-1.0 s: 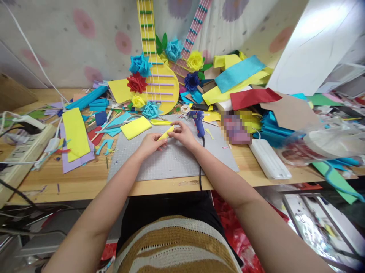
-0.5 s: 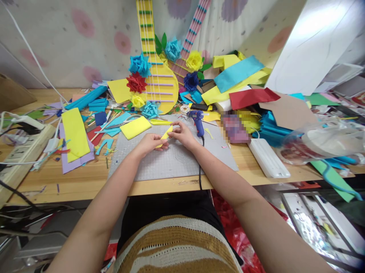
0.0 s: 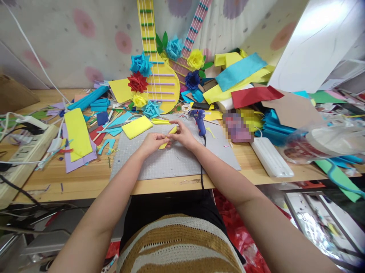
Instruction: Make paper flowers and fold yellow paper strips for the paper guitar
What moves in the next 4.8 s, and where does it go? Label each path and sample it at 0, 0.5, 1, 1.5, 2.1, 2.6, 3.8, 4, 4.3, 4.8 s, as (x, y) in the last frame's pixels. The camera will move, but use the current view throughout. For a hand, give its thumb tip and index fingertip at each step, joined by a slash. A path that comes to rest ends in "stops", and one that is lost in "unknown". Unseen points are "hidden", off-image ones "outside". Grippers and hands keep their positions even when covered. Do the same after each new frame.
folded yellow paper strip: (169, 136) (167, 138) (169, 136) (168, 136) (166, 137) (168, 133) (173, 128) stops
left hand: (173, 139)/(171, 141) (172, 140)/(170, 141) (172, 136)/(168, 139) (167, 135)/(165, 142) (169, 136)/(167, 137) (168, 138)/(163, 133) (168, 136)/(162, 130) (168, 137)/(163, 131) stops
right hand: (167, 136)/(169, 124) (171, 128)/(175, 122) (172, 125)/(176, 125) (174, 125)/(178, 125) (170, 130)/(174, 125) (172, 127)/(177, 121) (171, 130)/(177, 125) stops

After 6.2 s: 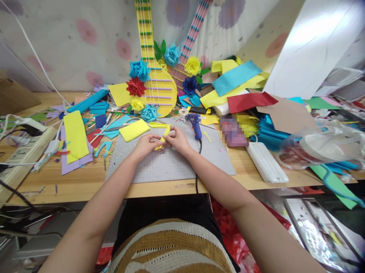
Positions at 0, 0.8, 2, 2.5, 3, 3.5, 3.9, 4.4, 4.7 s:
folded yellow paper strip: (165, 136) (167, 140) (160, 145) (159, 145) (160, 146) (161, 145) (160, 146) (160, 146) (166, 139)
right hand: (163, 136)/(168, 132) (168, 130)/(173, 128) (164, 136)/(169, 134) (163, 136)/(169, 133) (161, 136)/(167, 132) (166, 133)/(170, 130) (166, 132)/(169, 128) (163, 136)/(166, 132) (169, 130)/(175, 127)

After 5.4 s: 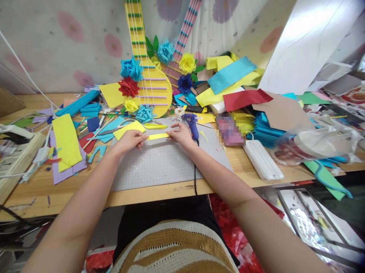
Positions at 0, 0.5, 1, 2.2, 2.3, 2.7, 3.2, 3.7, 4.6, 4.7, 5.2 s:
folded yellow paper strip: (158, 136) (156, 121) (158, 123) (156, 131) stops
small yellow paper sheet: (129, 129) (129, 129) (129, 129) (133, 130) (133, 130) (134, 130) (131, 132) (132, 132) (137, 132) (148, 133) (158, 143)
left hand: (150, 136)/(142, 140) (149, 120)/(144, 123) (152, 126)/(154, 126) (131, 138)/(130, 136) (132, 138)/(130, 136) (131, 137)/(131, 137) (133, 139)/(135, 140) (128, 143)/(132, 140) (131, 141)/(135, 136) (142, 145)/(148, 141) (149, 148)/(155, 138)
right hand: (167, 132)/(172, 128) (168, 120)/(166, 114) (164, 125)/(162, 123) (168, 132)/(166, 132) (168, 134)/(166, 134) (166, 135)/(166, 136) (166, 134)/(166, 135) (166, 133)/(166, 134) (162, 142)/(162, 122) (162, 146)/(157, 127) (167, 144)/(160, 141)

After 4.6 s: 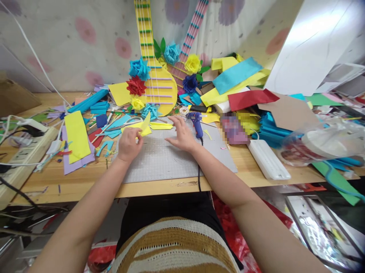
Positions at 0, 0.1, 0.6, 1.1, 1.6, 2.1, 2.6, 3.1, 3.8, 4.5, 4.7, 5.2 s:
small yellow paper sheet: (143, 127) (154, 127) (163, 138) (161, 140) (162, 140) stops
left hand: (137, 136)/(141, 131) (147, 141)/(153, 137) (154, 144)/(160, 134) (153, 141)/(148, 126) (154, 139)/(145, 124) (155, 139)/(148, 128) (155, 138)/(155, 139) (164, 141)/(158, 139) (149, 140)/(156, 139) (152, 141)/(156, 135) (149, 140)/(155, 134) (155, 144)/(161, 137)
right hand: (167, 138)/(167, 119) (166, 142)/(162, 123) (172, 140)/(164, 137) (170, 140)/(172, 140) (174, 139)/(171, 131) (175, 138)/(171, 132) (172, 137)/(169, 138) (165, 140)/(169, 135) (177, 142)/(171, 137) (175, 141)/(170, 133) (176, 140)/(171, 133) (172, 142)/(169, 138)

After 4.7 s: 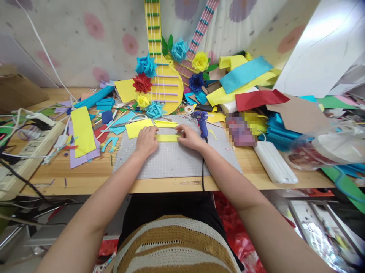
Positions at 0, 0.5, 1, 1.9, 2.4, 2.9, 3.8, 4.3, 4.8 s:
left hand: (153, 138)/(159, 132) (160, 142)/(165, 134) (153, 130)/(157, 129) (163, 140)/(164, 130) (161, 139)/(161, 130) (162, 145)/(163, 141) (161, 145)/(163, 141) (165, 143)/(163, 140) (166, 143)/(167, 141)
right hand: (181, 138)/(176, 131) (176, 140)/(173, 136) (178, 137)/(173, 137) (177, 137)/(168, 138) (170, 145)/(168, 145) (168, 141)/(170, 141) (167, 139)/(169, 138) (168, 139)/(170, 139) (175, 139)/(170, 137)

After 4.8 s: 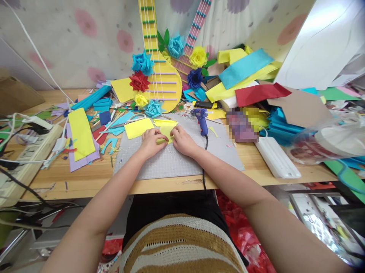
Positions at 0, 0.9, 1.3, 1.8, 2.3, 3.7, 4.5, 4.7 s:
right hand: (175, 138)/(169, 136) (177, 138)/(170, 142) (175, 141)/(169, 144) (171, 142)/(170, 143) (169, 143)/(170, 144) (169, 139)/(169, 139) stops

